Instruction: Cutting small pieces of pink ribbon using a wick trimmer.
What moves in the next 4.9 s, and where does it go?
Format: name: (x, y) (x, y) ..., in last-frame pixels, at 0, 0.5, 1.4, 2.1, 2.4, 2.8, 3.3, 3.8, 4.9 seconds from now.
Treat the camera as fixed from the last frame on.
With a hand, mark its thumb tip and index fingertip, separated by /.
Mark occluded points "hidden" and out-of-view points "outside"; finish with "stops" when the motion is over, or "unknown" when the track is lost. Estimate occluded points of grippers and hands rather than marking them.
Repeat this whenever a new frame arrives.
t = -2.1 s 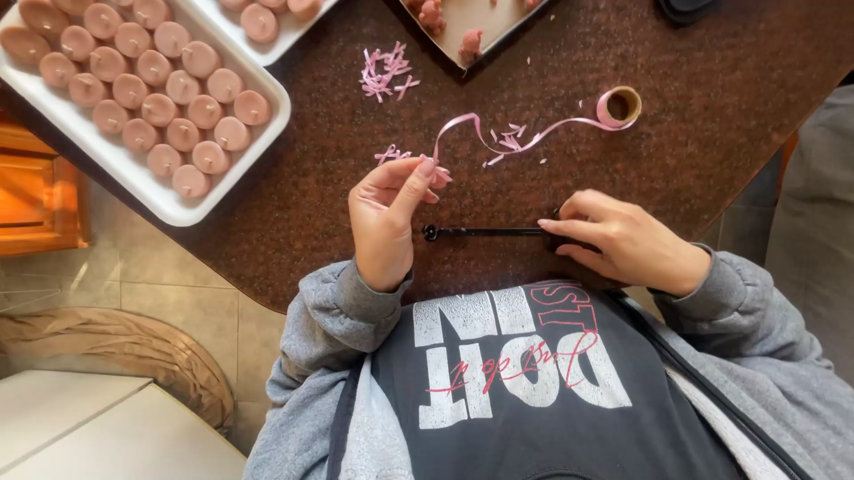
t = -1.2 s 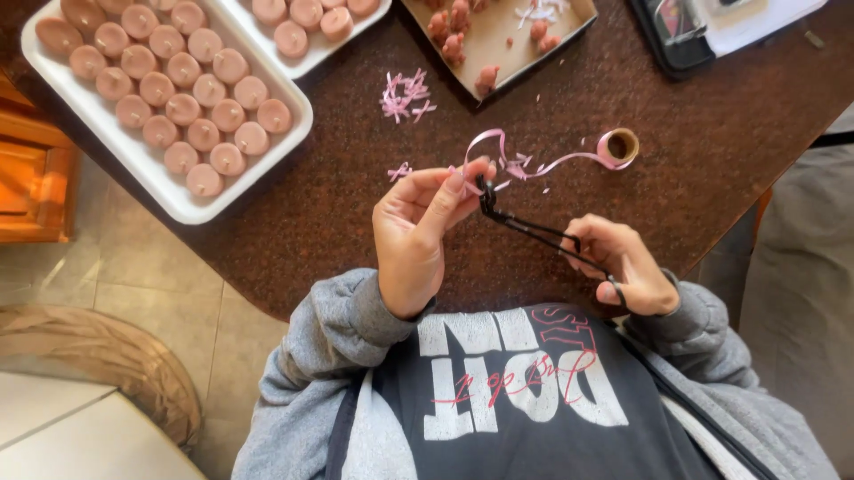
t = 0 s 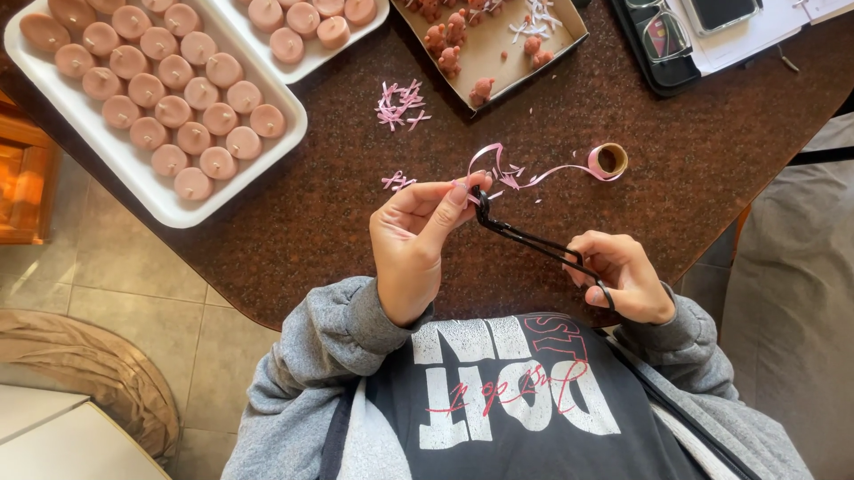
black wick trimmer: (531, 241) (529, 244) (535, 251) (531, 248) (526, 245) (524, 246) (522, 249) (573, 203) (556, 205)
long pink ribbon strand: (499, 160) (497, 162) (499, 164) (520, 192) (510, 200) (509, 198) (512, 205) (525, 202) (525, 202)
small pink ribbon bow: (467, 193) (467, 195) (469, 199) (467, 213) (467, 209) (465, 209) (464, 208) (444, 201) (395, 172)
left hand: (464, 189)/(467, 187) (462, 190)/(465, 188) (465, 194)/(467, 194) (465, 210)/(467, 213) (469, 211)/(465, 213) (468, 209)/(462, 213) (464, 209)/(458, 215) (442, 200)/(441, 205) (401, 176)/(387, 165)
right hand: (586, 296)/(567, 266) (577, 290)/(571, 277) (598, 307)/(566, 268) (594, 301)/(561, 263) (586, 296)/(562, 266) (577, 297)/(557, 276) (564, 291)/(559, 282) (608, 262)/(577, 248) (593, 261)/(569, 244)

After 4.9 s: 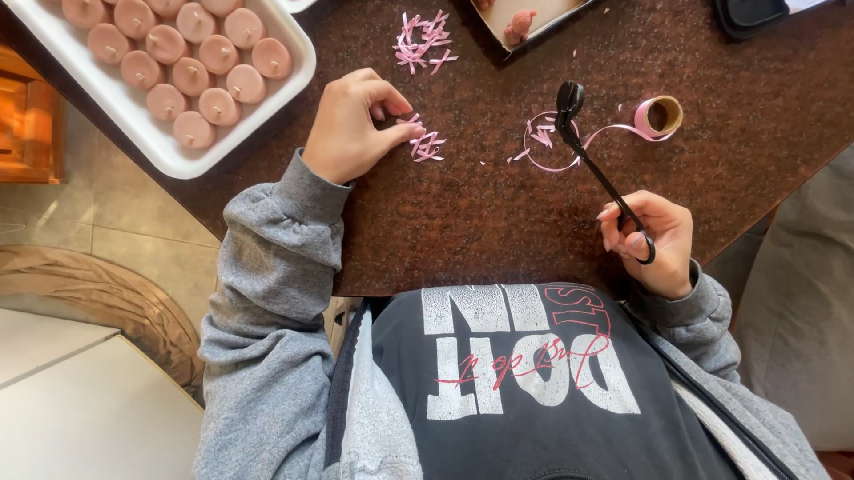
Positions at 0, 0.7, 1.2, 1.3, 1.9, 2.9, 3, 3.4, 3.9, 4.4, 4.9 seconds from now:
black wick trimmer: (599, 173) (521, 229) (529, 233) stops
long pink ribbon strand: (558, 168) (558, 168) (558, 168) (558, 168) (611, 131) (573, 120) (575, 144) (575, 140) (575, 129) (553, 136) (535, 174)
left hand: (424, 130)/(408, 117) (492, 157)/(485, 160) (493, 168)/(485, 170) (495, 168)/(486, 172) (607, 128)/(619, 126) (535, 150)/(523, 157) (543, 166)/(537, 171) (538, 172)/(537, 178) (527, 156)/(531, 166) (520, 157)/(524, 161) (519, 193)/(529, 182)
right hand: (632, 239)/(605, 216) (577, 234)/(565, 218) (639, 144)/(641, 122) (606, 145)/(632, 107) (612, 151)/(614, 155) (596, 231)/(572, 200) (542, 274)/(500, 218) (483, 233)/(477, 148) (562, 203)/(514, 173) (562, 145)/(546, 78) (540, 141)/(542, 152)

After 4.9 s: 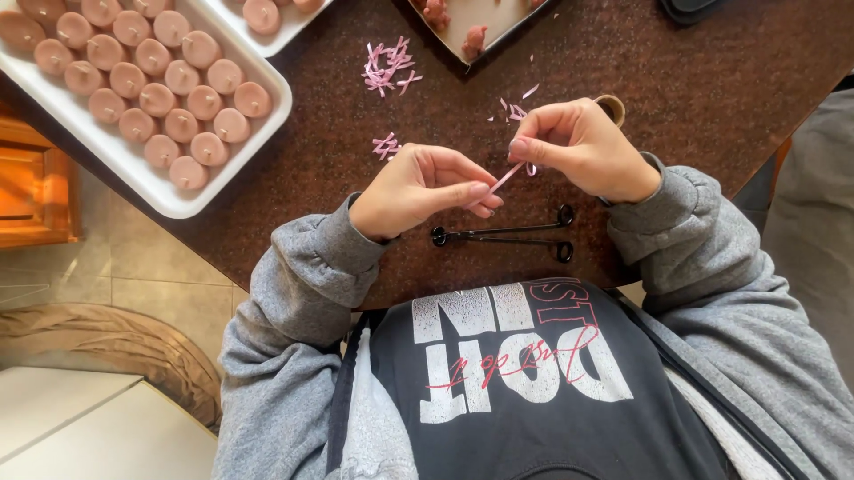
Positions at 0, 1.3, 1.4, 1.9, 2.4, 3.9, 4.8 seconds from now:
long pink ribbon strand: (508, 175) (491, 159) (490, 163) (490, 164) (497, 155) (498, 142) (493, 154)
left hand: (487, 195)/(498, 184) (492, 171)/(499, 146) (495, 175)/(501, 153) (491, 166)/(497, 157) (485, 165)/(489, 163) (482, 149)/(491, 145) (479, 154)/(488, 152)
right hand: (507, 143)/(511, 154) (497, 170)/(501, 181) (491, 173)/(498, 183) (490, 174)/(495, 180) (505, 149)/(495, 147) (502, 141)/(505, 143) (494, 154)/(494, 154)

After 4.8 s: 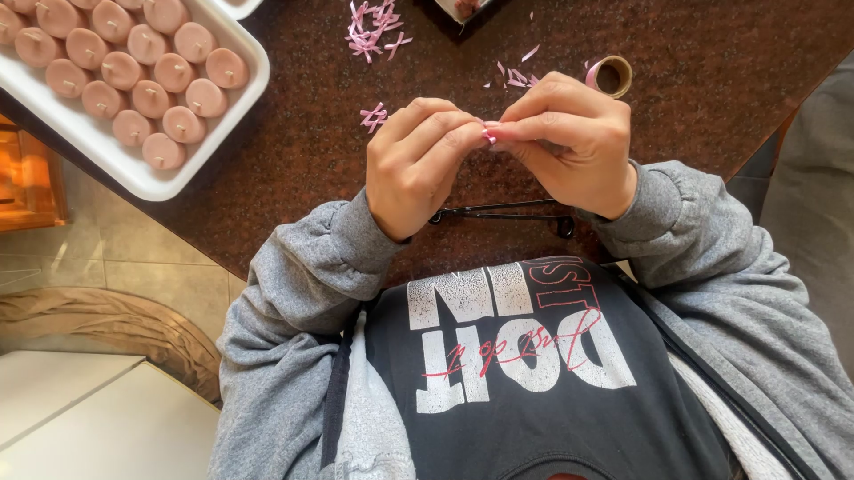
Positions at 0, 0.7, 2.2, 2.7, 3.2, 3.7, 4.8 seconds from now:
long pink ribbon strand: (488, 135) (485, 157) (478, 177) (478, 163) (477, 160) (499, 128) (491, 119)
left hand: (473, 136)/(483, 132) (481, 154)/(490, 158) (478, 181)/(479, 185) (478, 172)/(491, 167) (478, 164)/(485, 166) (486, 154)/(489, 123) (472, 130)/(483, 120)
right hand: (490, 134)/(490, 134) (498, 156)/(488, 149) (491, 181)/(483, 171) (494, 168)/(488, 156) (496, 166)/(491, 152) (509, 115)/(518, 117) (483, 122)/(481, 110)

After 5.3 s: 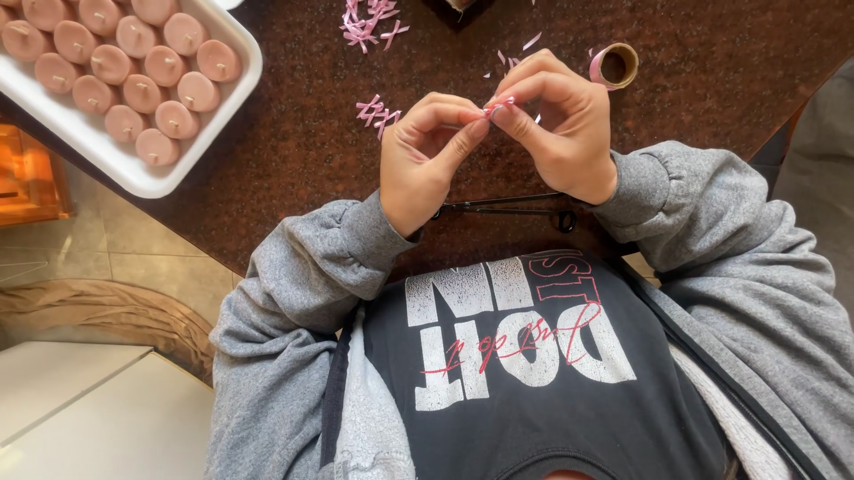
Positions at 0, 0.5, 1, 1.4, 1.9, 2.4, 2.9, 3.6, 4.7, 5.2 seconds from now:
long pink ribbon strand: (495, 108) (492, 120) stops
left hand: (483, 127)/(483, 125) (468, 123)/(479, 118) (468, 124)/(477, 124) (472, 120)/(481, 117) (467, 120)/(479, 124) (478, 131)/(483, 125) (480, 130)/(483, 132) (481, 129)/(490, 115) (483, 139)/(491, 115) (494, 142)/(489, 123)
right hand: (495, 105)/(494, 110) (486, 127)/(493, 125) (487, 126)/(498, 126) (489, 128)/(494, 116) (502, 110)/(510, 115) (502, 106)/(501, 106) (485, 115)/(498, 122) (496, 115)/(504, 124) (494, 110)/(498, 113) (496, 106)/(504, 114)

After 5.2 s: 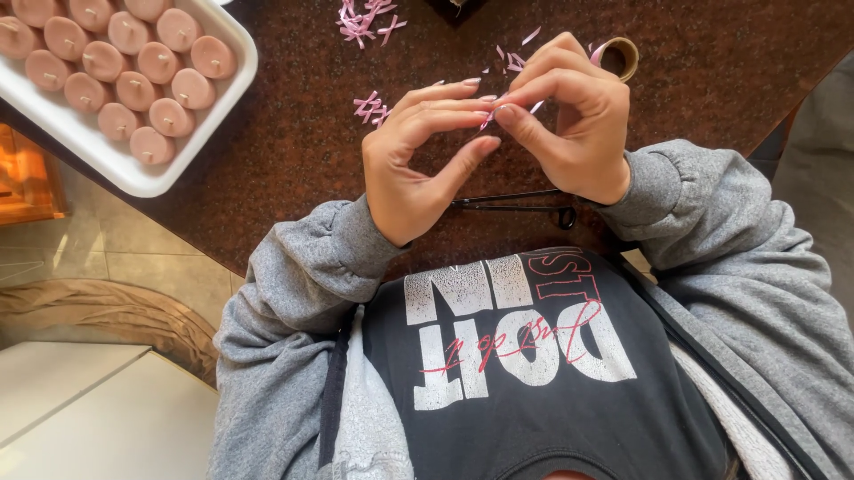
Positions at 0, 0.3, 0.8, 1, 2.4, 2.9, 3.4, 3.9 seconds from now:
left hand: (494, 139)/(489, 120) (474, 122)/(483, 121) (477, 127)/(480, 115) (475, 124)/(479, 121) (482, 134)/(483, 140) (483, 134)/(489, 125) (474, 120)/(485, 104) (483, 129)/(488, 115)
right hand: (496, 102)/(504, 110) (494, 107)/(504, 115) (504, 93)/(517, 103) (502, 97)/(515, 104) (495, 112)/(509, 123) (494, 118)/(507, 129) (479, 123)/(494, 133) (498, 119)/(495, 123)

